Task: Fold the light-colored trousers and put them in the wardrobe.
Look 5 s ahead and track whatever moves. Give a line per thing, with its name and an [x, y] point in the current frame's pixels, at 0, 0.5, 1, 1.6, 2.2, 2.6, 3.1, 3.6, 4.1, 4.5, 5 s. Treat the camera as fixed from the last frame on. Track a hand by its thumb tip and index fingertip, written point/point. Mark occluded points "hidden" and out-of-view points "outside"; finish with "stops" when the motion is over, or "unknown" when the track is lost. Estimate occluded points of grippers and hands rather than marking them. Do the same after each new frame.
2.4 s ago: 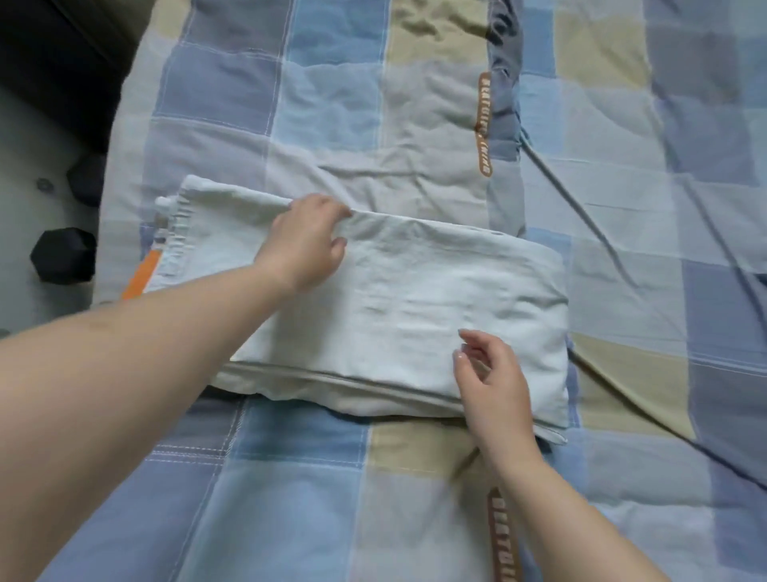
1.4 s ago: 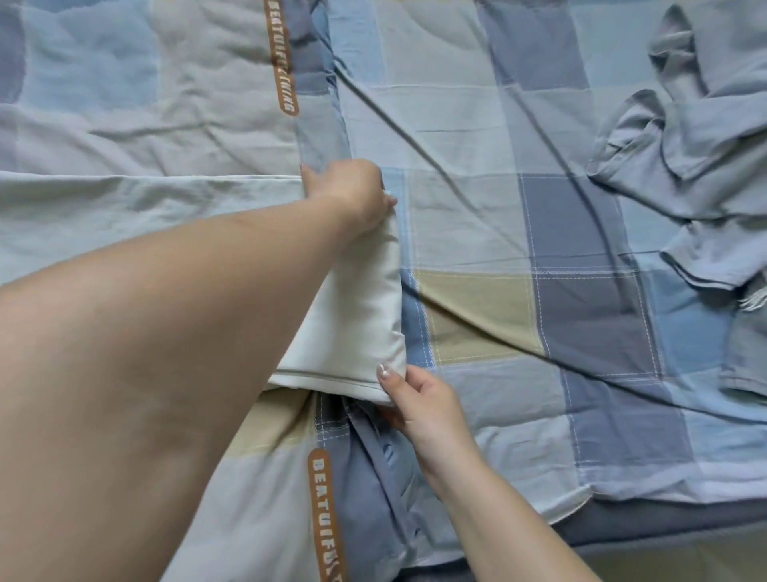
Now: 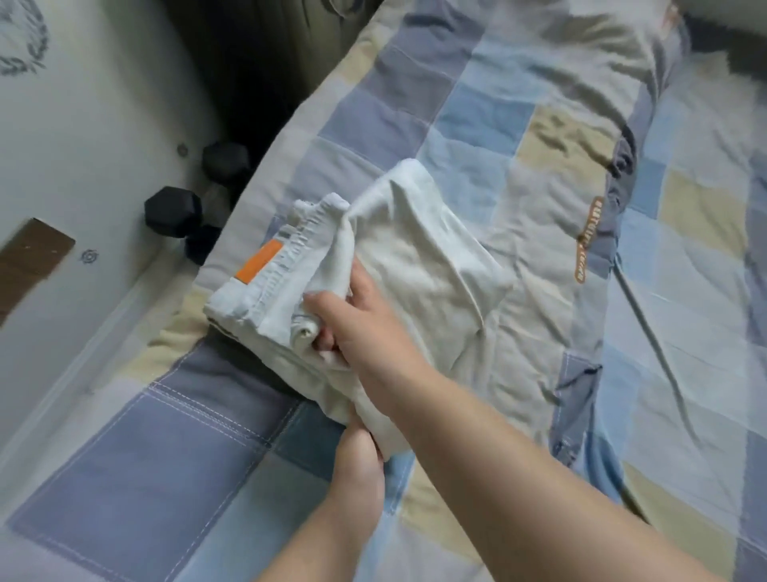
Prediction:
light-colored trousers: [389, 288] [336, 286] [341, 293] [342, 287] [344, 292] [348, 303] [341, 309] [336, 308] [336, 308] [358, 314] [358, 314]
left hand: [368, 407]/[392, 412] [340, 420]/[346, 422] [397, 424]/[374, 413] [389, 393]/[385, 400] [396, 417]/[369, 416] [368, 416]/[357, 432] [305, 341]/[310, 339] [243, 297]/[261, 310] [283, 269]/[284, 250] [342, 271]/[332, 222] [308, 329]/[291, 281]
right hand: [312, 304]/[305, 257] [258, 323]/[266, 289] [466, 278]/[467, 273] [463, 272]/[468, 274] [477, 264]/[474, 270] [478, 260]/[468, 257] [419, 233]/[416, 239] [365, 189]/[368, 204] [369, 267]/[393, 229] [417, 324]/[444, 285] [353, 470]/[362, 419]

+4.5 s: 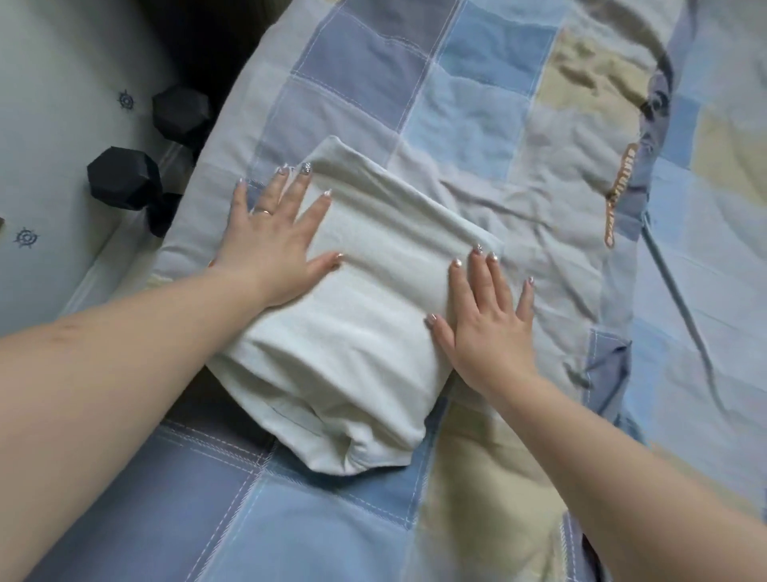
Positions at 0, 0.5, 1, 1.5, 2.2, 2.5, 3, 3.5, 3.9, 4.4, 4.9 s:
light-colored trousers: [362, 306] [362, 306] [363, 331] outside hidden hidden hidden hidden hidden hidden hidden
left hand: [339, 250]/[321, 187] [301, 324]/[275, 263] [312, 296]/[279, 299] outside/[499, 560] unknown
right hand: [432, 310]/[460, 261] [367, 486]/[373, 425] [433, 358]/[442, 340] outside unknown

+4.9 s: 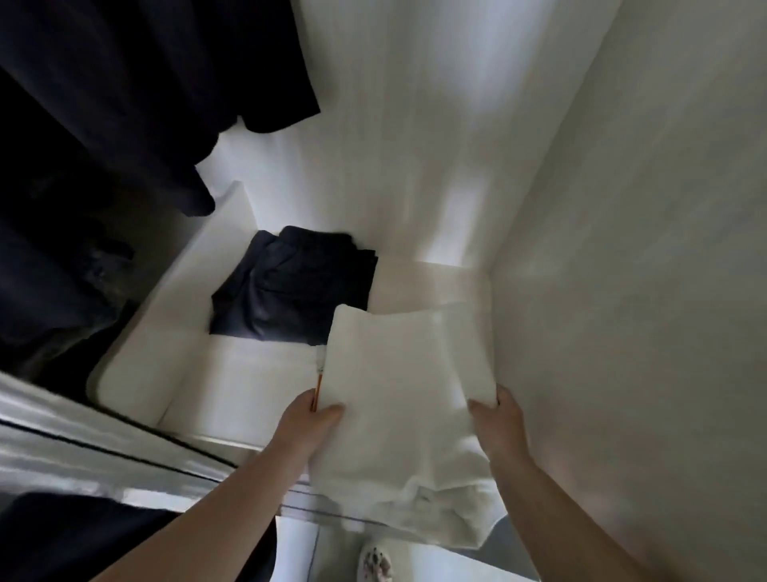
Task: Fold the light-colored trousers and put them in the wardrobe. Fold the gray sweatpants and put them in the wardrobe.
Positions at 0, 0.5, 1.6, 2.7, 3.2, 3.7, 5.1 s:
light-colored trousers: [405, 418] [419, 387] [433, 309] [435, 296] [435, 296] [435, 296] hidden
left hand: [347, 406]/[345, 398] [369, 377]/[366, 365] [420, 307]/[412, 283] [401, 281]/[402, 273] [317, 262]/[322, 252] outside/[103, 549] unknown
right hand: [468, 402]/[471, 388] [474, 394]/[483, 383] [446, 321]/[461, 309] [435, 286]/[435, 285] [379, 265]/[375, 260] [236, 489]/[225, 479] unknown

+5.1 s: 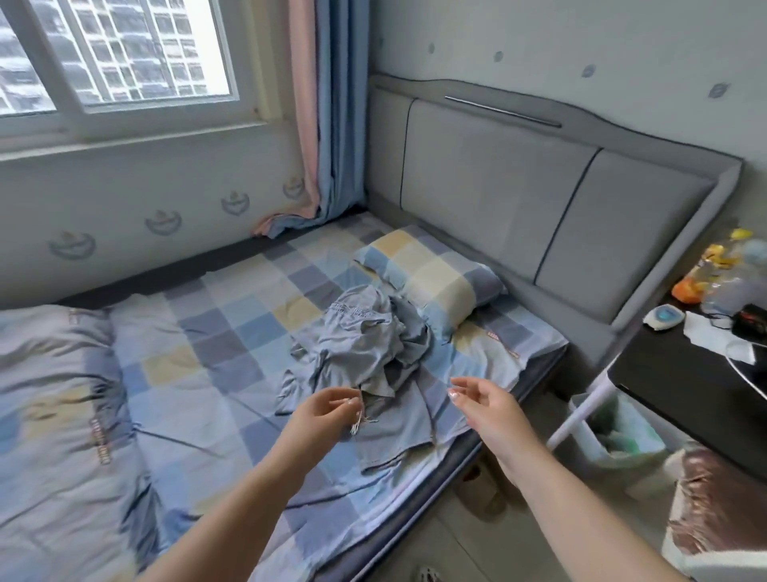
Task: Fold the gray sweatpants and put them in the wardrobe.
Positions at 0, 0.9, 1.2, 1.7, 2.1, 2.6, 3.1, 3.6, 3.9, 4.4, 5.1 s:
gray sweatpant shorts: [342, 342] [342, 342] [342, 342] [349, 333] [361, 323] [333, 330] [234, 395] [175, 433] [204, 432] [227, 359] [222, 386]
left hand: [358, 400]/[363, 397] [394, 313]/[391, 312] [393, 322]/[380, 314] [385, 312]/[375, 315] [372, 285]/[375, 282] [326, 244]/[329, 242] [52, 351]/[60, 346] outside outside/[21, 456] [12, 340]/[40, 329] [131, 452]/[137, 443]
right hand: [449, 392]/[448, 382] [412, 318]/[409, 318] [396, 325]/[394, 319] [385, 323]/[376, 321] [374, 295]/[361, 280] [356, 300]/[353, 296] [325, 315]/[285, 292] [269, 308]/[257, 314] [305, 324]/[300, 335] [276, 239]/[260, 245] [305, 344]/[300, 348]

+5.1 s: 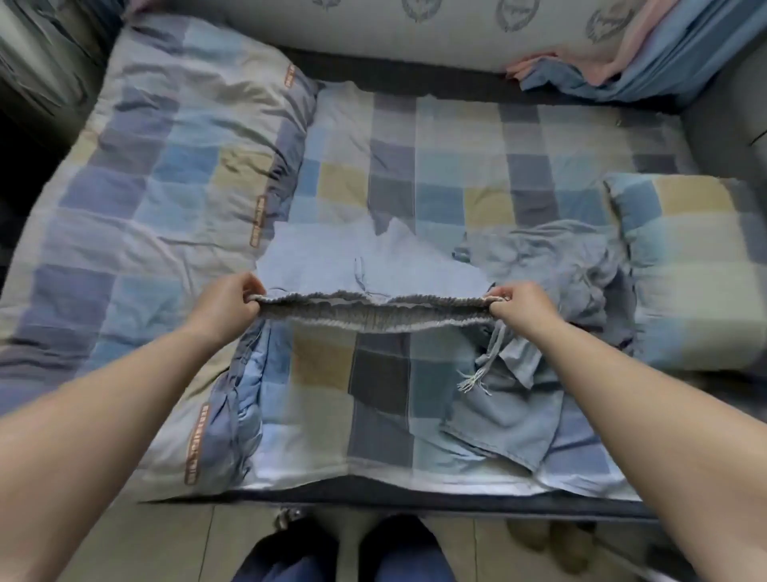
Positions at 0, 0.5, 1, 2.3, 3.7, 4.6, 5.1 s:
gray sweatpant shorts: [369, 276] [362, 344] [358, 355] [376, 349] [414, 357] [390, 405] [394, 407]
left hand: [250, 302]/[261, 293] [276, 440]/[283, 435] [277, 439]/[276, 432] [353, 417]/[360, 387] [380, 414]/[375, 408] [387, 383]/[387, 370] [446, 347]/[446, 328]
right hand: [493, 308]/[482, 304] [436, 439]/[433, 440] [392, 423]/[397, 420] [329, 329]/[321, 316] [443, 391]/[453, 384] [404, 390]/[400, 383] [445, 372]/[459, 358]

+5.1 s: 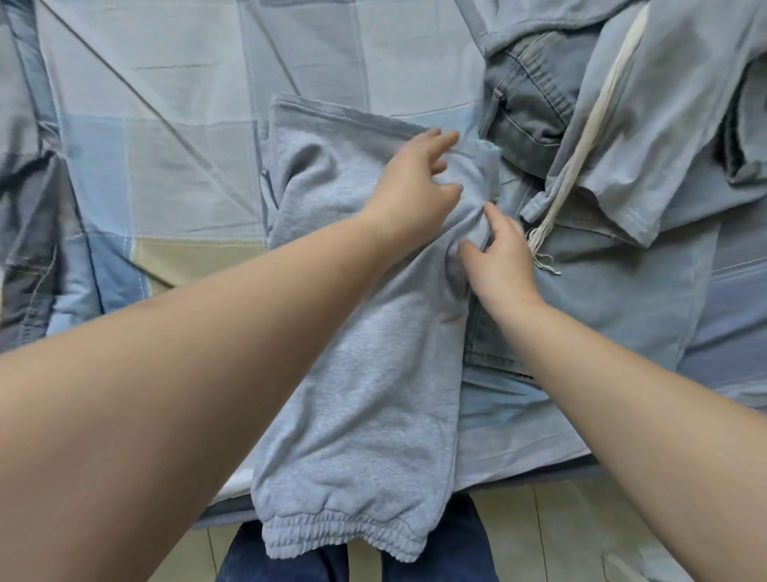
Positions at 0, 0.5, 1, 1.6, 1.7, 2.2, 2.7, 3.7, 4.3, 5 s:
gray sweatpant shorts: [372, 324] [370, 317] [366, 338] [358, 360] [350, 373] [361, 314] [382, 247] [376, 235] [376, 236] [387, 315]
left hand: [453, 184]/[450, 135] [278, 410]/[277, 397] [294, 508]/[282, 498] [261, 531]/[267, 532] [244, 540]/[251, 536] [253, 267]/[280, 295] [310, 136]/[311, 141] [274, 287]/[270, 290] [292, 252]/[253, 238] [283, 239]/[298, 243]
right hand: [460, 240]/[487, 202] [428, 356]/[444, 338] [395, 537]/[392, 529] [394, 543]/[391, 538] [401, 551]/[398, 550] [486, 324]/[474, 328] [489, 184]/[481, 178] [452, 332]/[463, 324] [450, 279]/[472, 264] [497, 311]/[472, 303]

